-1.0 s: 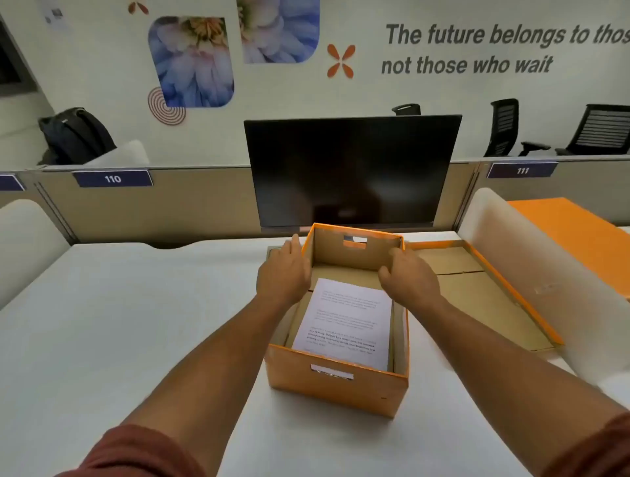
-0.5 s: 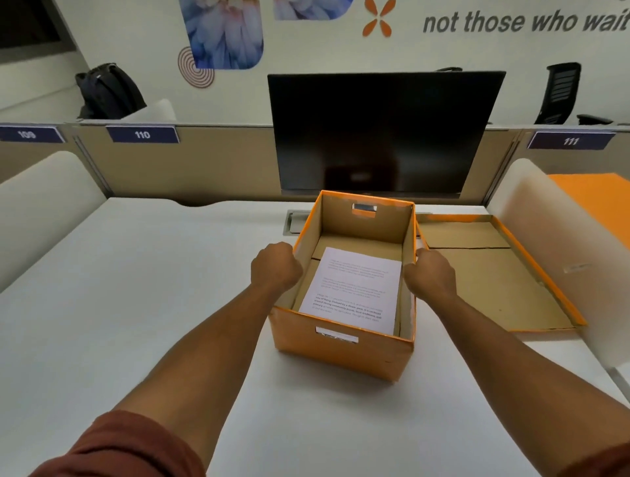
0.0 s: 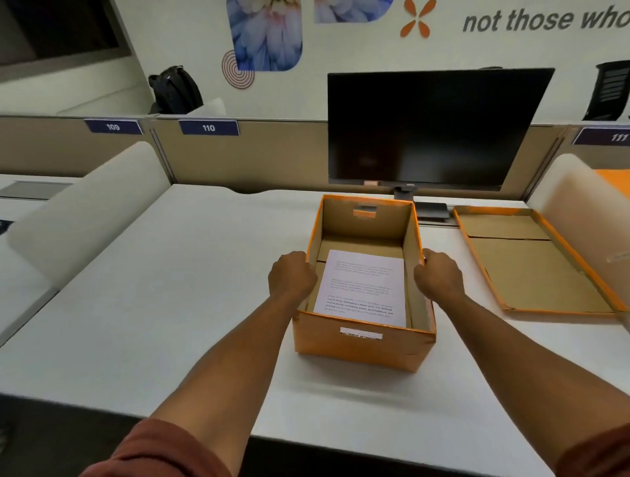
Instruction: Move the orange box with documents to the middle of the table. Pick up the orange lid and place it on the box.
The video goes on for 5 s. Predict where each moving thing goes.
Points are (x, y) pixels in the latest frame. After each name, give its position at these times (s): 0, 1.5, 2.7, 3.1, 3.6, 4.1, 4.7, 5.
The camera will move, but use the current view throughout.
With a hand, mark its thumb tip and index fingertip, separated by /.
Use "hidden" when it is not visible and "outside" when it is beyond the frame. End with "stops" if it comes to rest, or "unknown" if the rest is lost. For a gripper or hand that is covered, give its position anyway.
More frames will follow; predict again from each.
orange cardboard box with documents: (364, 285) (359, 334) stops
orange box lid: (532, 261) (538, 256) (507, 208) (500, 138) (413, 134) (386, 225) (366, 250) (367, 254)
left hand: (303, 265)/(305, 274) (494, 261)/(496, 262) (479, 251)/(476, 254) (466, 233)/(460, 251) (366, 233)/(370, 233) (323, 244)/(319, 265) (305, 255)/(300, 272) (309, 263)/(304, 272)
right hand: (419, 264)/(420, 261) (494, 303)/(501, 307) (627, 179)/(615, 174) outside (616, 193)/(583, 185) (463, 270)/(464, 267) (441, 286)/(432, 296) (444, 294)/(429, 305)

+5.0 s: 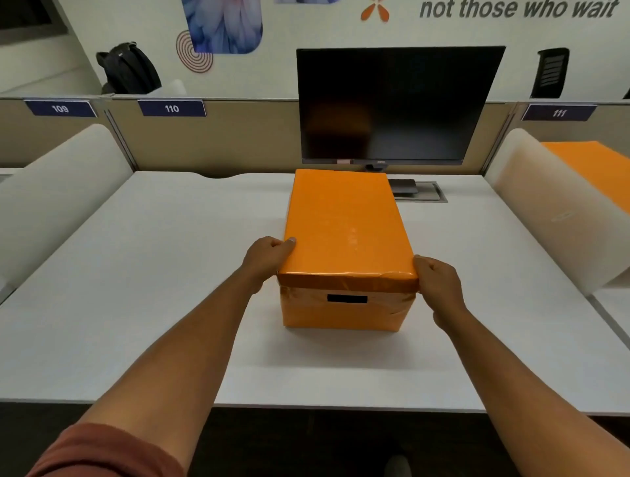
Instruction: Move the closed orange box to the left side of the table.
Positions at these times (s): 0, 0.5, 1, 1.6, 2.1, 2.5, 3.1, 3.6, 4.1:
orange cardboard box with documents: (345, 297) (345, 297) (345, 297) (345, 297) (345, 297) (329, 295) (194, 258) (84, 249) (66, 248)
orange box lid: (346, 226) (344, 229) (344, 232) (344, 242) (345, 235) (335, 230) (211, 200) (119, 201) (100, 201)
left hand: (292, 236)/(286, 247) (294, 248)/(287, 251) (308, 207)/(297, 188) (311, 195)/(303, 185) (304, 194)/(282, 177) (284, 198)/(280, 216) (153, 185)/(154, 191) (61, 180)/(71, 190) (51, 187)/(46, 187)
right hand: (420, 255)/(407, 267) (414, 263)/(401, 269) (371, 205)/(379, 192) (363, 196)/(368, 192) (383, 190)/(388, 183) (374, 205)/(378, 208) (254, 177)/(257, 184) (167, 180)/(169, 189) (144, 185)/(156, 187)

